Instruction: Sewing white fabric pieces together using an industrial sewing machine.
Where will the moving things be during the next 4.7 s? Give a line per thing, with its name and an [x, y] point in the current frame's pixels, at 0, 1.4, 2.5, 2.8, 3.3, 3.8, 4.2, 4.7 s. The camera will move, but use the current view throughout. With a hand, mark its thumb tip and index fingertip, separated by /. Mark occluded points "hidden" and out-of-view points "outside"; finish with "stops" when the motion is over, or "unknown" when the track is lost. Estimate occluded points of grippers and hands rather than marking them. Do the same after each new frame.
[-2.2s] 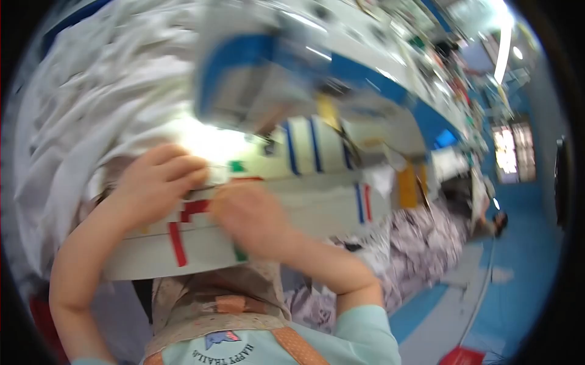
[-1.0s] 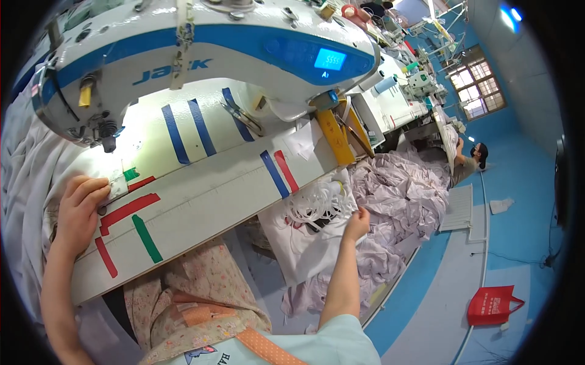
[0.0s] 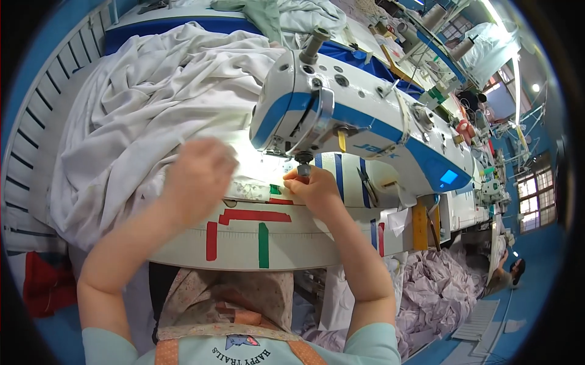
large white satin fabric: [155, 119] [169, 123] [163, 122] [167, 117] [176, 112] [175, 110] [172, 112] [168, 111]
narrow white ribbon strip: [256, 173] [196, 171] [195, 168] [194, 169] [195, 170] [200, 169] stops
left hand: [227, 175]/[233, 165] [243, 207]/[255, 189] [244, 195]/[256, 185] [239, 199]/[255, 186] stops
right hand: [291, 183]/[290, 181] [277, 204]/[272, 198] [273, 203]/[273, 202] [284, 201]/[275, 185] [288, 203]/[287, 182] [296, 201]/[306, 193] [301, 200]/[312, 187] [275, 207]/[270, 181]

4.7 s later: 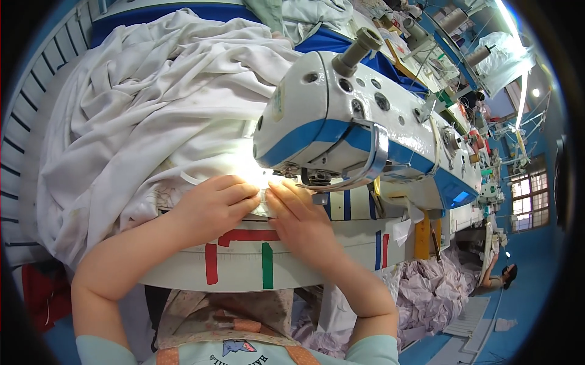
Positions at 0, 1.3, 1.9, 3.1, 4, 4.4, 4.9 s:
large white satin fabric: [155, 114] [164, 112] [161, 110] [151, 123] [132, 197] [147, 182] [157, 196]
left hand: [237, 214]/[259, 199] [239, 193]/[251, 184] [241, 196]/[255, 178] [141, 198]/[151, 176] [165, 340]/[161, 339] [174, 222]/[179, 204] [164, 284]/[168, 274]
right hand: [278, 221]/[273, 195] [290, 191]/[290, 177] [296, 186]/[298, 176] [323, 188]/[332, 177] [205, 309]/[192, 307] [244, 328]/[233, 325] [256, 333]/[248, 332]

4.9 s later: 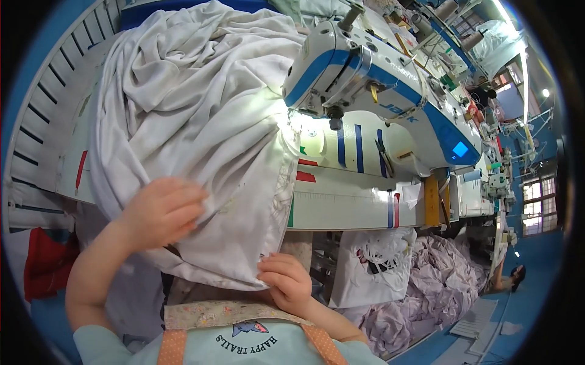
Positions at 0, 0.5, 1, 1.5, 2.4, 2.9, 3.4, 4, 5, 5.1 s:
large white satin fabric: [197, 132] [194, 128] [195, 148] [195, 159] [192, 159] [195, 139] [191, 111] [200, 107] [204, 104] [199, 108]
left hand: [188, 218]/[195, 204] [158, 202]/[155, 178] [238, 292]/[246, 277] [233, 303]/[240, 298] [233, 305]/[237, 300] [242, 288]/[246, 272] [273, 173]/[288, 156] [267, 175]/[283, 165] [244, 227]/[250, 200] [241, 252]/[243, 233]
right hand: [272, 282]/[265, 277] [260, 282]/[258, 277] [271, 284]/[267, 277] [276, 264]/[270, 251] [274, 259]/[265, 248] [279, 261]/[277, 262] [281, 260]/[275, 256] [294, 256]/[289, 250] [289, 216]/[285, 210] [284, 221]/[281, 215]

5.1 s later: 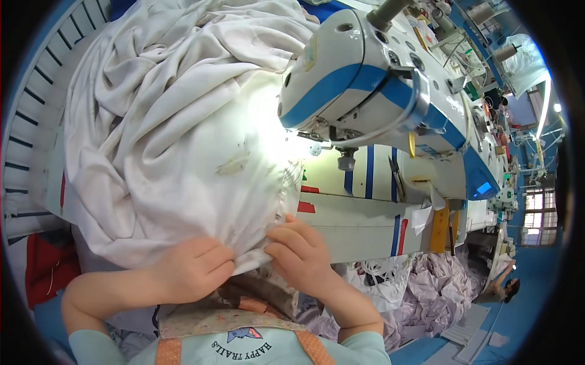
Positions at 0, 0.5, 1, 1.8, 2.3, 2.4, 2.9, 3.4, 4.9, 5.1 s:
large white satin fabric: [178, 119] [174, 113] [183, 103] [184, 84] [180, 95] [181, 97] [184, 87] [187, 83] [175, 78] [176, 74]
left hand: [228, 285]/[230, 267] [254, 234]/[276, 222] [252, 188]/[273, 179] [256, 161]/[264, 155] [255, 220]/[270, 196] [254, 217]/[271, 193] [259, 191]/[272, 170] [264, 177]/[275, 159] [252, 172]/[261, 165] [248, 166]/[261, 157]
right hand: [277, 252]/[273, 248] [284, 261]/[283, 257] [288, 230]/[286, 224] [293, 215]/[288, 202] [294, 219]/[287, 212] [293, 220]/[286, 211] [298, 207]/[290, 195] [302, 180]/[293, 174] [324, 172]/[332, 168] [296, 186]/[293, 168]

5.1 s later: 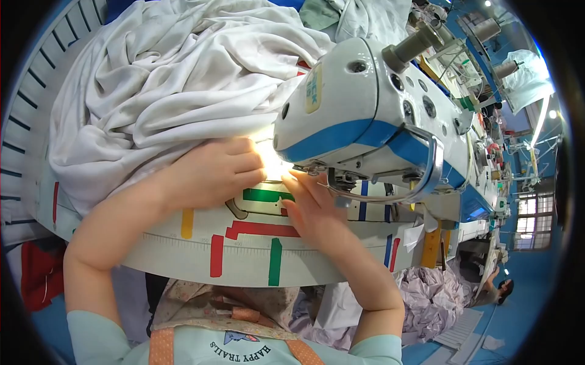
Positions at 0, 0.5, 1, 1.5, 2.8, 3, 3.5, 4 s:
large white satin fabric: [169, 87] [172, 80] [174, 79] [174, 83] [133, 83] [132, 149] [97, 245] [201, 308]
left hand: [242, 186]/[256, 177] [246, 180]/[269, 175] [247, 162]/[264, 161] [250, 157]/[260, 161] [103, 143]/[102, 142] [192, 315]/[178, 302] [113, 216]/[102, 186] [207, 297]/[207, 282]
right hand: [291, 206]/[288, 188] [285, 209]/[282, 187] [309, 193]/[312, 176] [314, 184]/[320, 164] [203, 157]/[231, 110] [144, 105]/[177, 67] [118, 334]/[90, 316] [224, 322]/[217, 307]

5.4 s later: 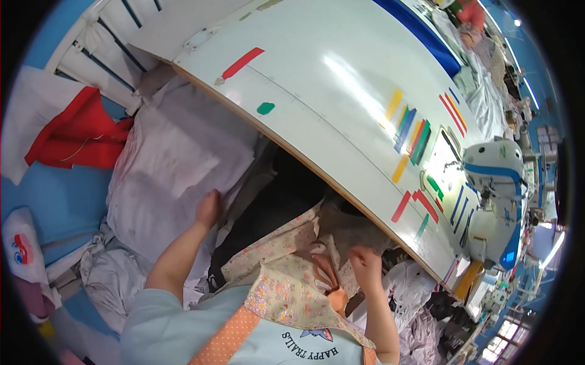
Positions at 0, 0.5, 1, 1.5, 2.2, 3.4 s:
sheer white layered fabric: [187, 169] [157, 156] [170, 216] [176, 195] [172, 180] [141, 160]
left hand: [218, 201]/[217, 197] [169, 224]/[172, 222] [132, 278]/[129, 275] [226, 160]/[227, 154] [199, 146]/[195, 142] [193, 195]/[186, 189]
right hand: [352, 255]/[352, 252] [223, 174]/[212, 155] [208, 280]/[207, 273] [209, 275]/[210, 270] [208, 256]/[207, 253] [211, 188]/[199, 174]

